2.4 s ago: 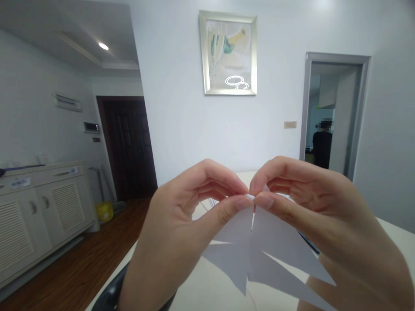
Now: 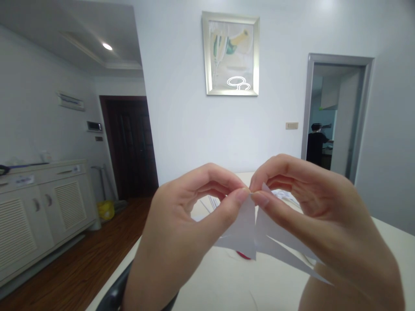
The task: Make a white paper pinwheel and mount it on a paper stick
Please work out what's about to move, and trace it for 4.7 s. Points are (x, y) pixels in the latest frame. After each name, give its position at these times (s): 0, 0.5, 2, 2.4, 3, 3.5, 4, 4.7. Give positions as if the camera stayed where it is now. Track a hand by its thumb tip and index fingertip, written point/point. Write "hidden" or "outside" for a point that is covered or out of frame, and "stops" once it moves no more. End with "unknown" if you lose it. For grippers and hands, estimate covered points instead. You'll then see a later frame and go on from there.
white paper square with diagonal cuts: (258, 230) (255, 225) (257, 210) (252, 214) (254, 221) (253, 227) (245, 207) (251, 204)
left hand: (240, 194)/(245, 197) (247, 193)/(252, 198) (247, 200)/(250, 199) (248, 203)/(243, 205) (246, 198)/(247, 207) (246, 196)/(244, 204) (221, 181)/(218, 187) (221, 184)/(220, 186)
right hand: (257, 198)/(262, 205) (257, 197)/(261, 202) (254, 198)/(260, 186) (254, 202)/(260, 184) (255, 201)/(260, 188) (255, 201)/(258, 190) (272, 198)/(272, 187) (277, 182)/(272, 182)

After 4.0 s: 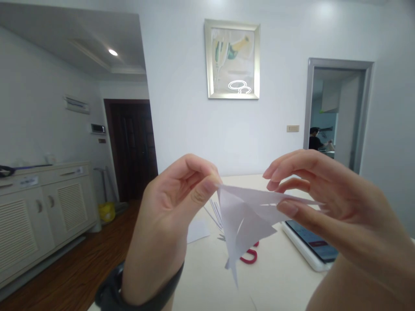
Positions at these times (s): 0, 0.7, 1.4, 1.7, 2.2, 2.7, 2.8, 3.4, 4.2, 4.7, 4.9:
white paper square with diagonal cuts: (248, 210) (255, 206) (273, 237) (268, 242) (278, 248) (270, 249) (263, 244) (261, 236) (263, 237) (264, 242) (263, 244)
left hand: (219, 180)/(216, 187) (219, 183)/(219, 185) (250, 203)/(252, 202) (241, 197)/(245, 190) (249, 195)/(258, 196) (241, 193)/(255, 198) (241, 194)/(254, 198) (246, 194)/(256, 196) (249, 201)/(249, 198) (249, 199)/(246, 200) (248, 197)/(246, 197)
right hand: (278, 200)/(279, 187) (284, 181)/(279, 181) (260, 205)/(261, 210) (268, 196)/(267, 204) (266, 196)/(263, 200) (264, 195)/(262, 204) (262, 193)/(265, 206) (259, 194)/(261, 206) (264, 193)/(264, 208) (262, 197)/(264, 208) (259, 203)/(263, 207)

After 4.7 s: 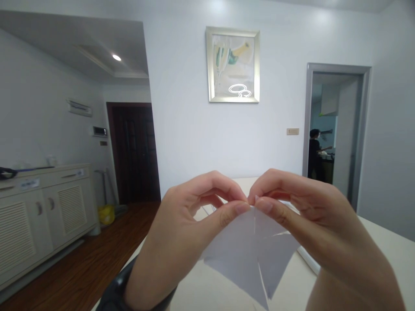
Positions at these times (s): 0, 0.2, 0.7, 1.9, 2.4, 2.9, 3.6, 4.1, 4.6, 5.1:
white paper square with diagonal cuts: (255, 241) (255, 243) (253, 243) (251, 232) (246, 233) (245, 233) (251, 234) (256, 233) (255, 231) (256, 245)
left hand: (245, 206)/(242, 207) (244, 204)/(243, 204) (244, 203)/(243, 204) (247, 206)/(249, 195) unknown
right hand: (255, 205)/(256, 214) (253, 210)/(256, 213) (253, 206)/(255, 213) (256, 207)/(257, 212) (263, 197)/(263, 203) (264, 200)/(266, 206) (259, 202)/(261, 208) (259, 200)/(259, 205) (258, 201)/(258, 207) (252, 208)/(250, 214)

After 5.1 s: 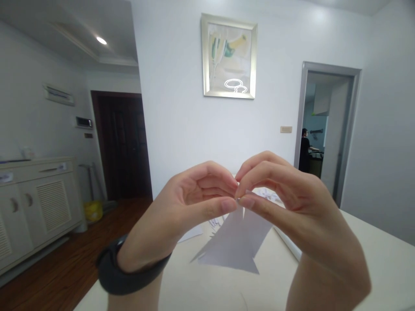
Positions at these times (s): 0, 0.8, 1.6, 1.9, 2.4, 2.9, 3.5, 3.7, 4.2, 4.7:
white paper square with diagonal cuts: (243, 232) (237, 233) (238, 225) (241, 228) (244, 229) (246, 223) (260, 219) (261, 225) (257, 231) (245, 233)
left hand: (236, 200)/(236, 191) (235, 203)/(237, 185) (238, 197)/(236, 181) (237, 199)/(236, 182) (244, 201)/(238, 184) (241, 198)/(232, 181) (235, 188)/(226, 179) (234, 189)/(224, 186) (240, 198)/(227, 190) (239, 194)/(232, 172)
right hand: (242, 197)/(239, 202) (242, 200)/(242, 205) (245, 193)/(240, 198) (245, 194)/(241, 197) (244, 193)/(242, 198) (243, 196)/(242, 188) (289, 193)/(283, 206) (258, 196)/(243, 198) (242, 202)/(234, 196) (241, 202)/(234, 196)

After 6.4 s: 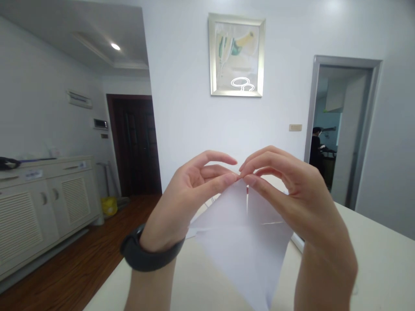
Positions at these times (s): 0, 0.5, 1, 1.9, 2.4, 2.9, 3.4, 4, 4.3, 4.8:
white paper square with diagonal cuts: (247, 224) (245, 221) (249, 218) (230, 191) (228, 190) (231, 193) (233, 199) (243, 200) stops
left hand: (236, 179)/(237, 166) (240, 185)/(239, 166) (244, 192)/(240, 169) (215, 169)/(208, 165) (211, 168)/(206, 165) (206, 168)/(200, 167) (207, 169)/(206, 164) (215, 170)/(207, 165) stops
right hand: (250, 179)/(242, 183) (246, 182)/(239, 187) (249, 176)/(241, 179) (263, 176)/(259, 170) (266, 177)/(261, 174) (266, 175)/(265, 174) (271, 172)/(268, 174) (272, 170)/(271, 172) (270, 168)/(270, 173) (272, 167)/(274, 172)

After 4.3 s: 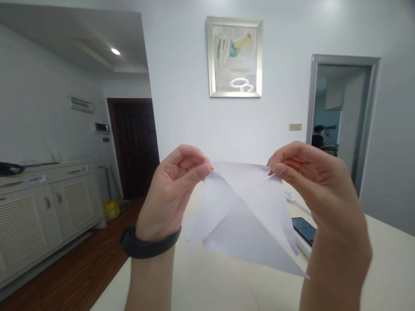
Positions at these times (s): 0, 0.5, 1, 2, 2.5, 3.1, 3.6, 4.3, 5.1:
white paper square with diagonal cuts: (241, 200) (241, 202) (242, 201) (242, 199) (259, 195) (254, 183) (248, 176) (262, 222) (264, 247)
left hand: (211, 167)/(203, 164) (211, 166)/(202, 164) (210, 167)/(202, 166) (214, 168)/(207, 163) (236, 171)/(233, 168) (232, 172)/(234, 170) (236, 169)/(237, 167) (249, 184)/(257, 173) (262, 213)/(266, 225)
right hand: (273, 165)/(274, 169) (277, 163)/(278, 168) (275, 165)/(276, 168) (276, 164)/(275, 167) (245, 175)/(243, 178) (233, 188)/(237, 180) (244, 173)/(241, 176) (252, 194)/(258, 204) (251, 202)/(251, 211)

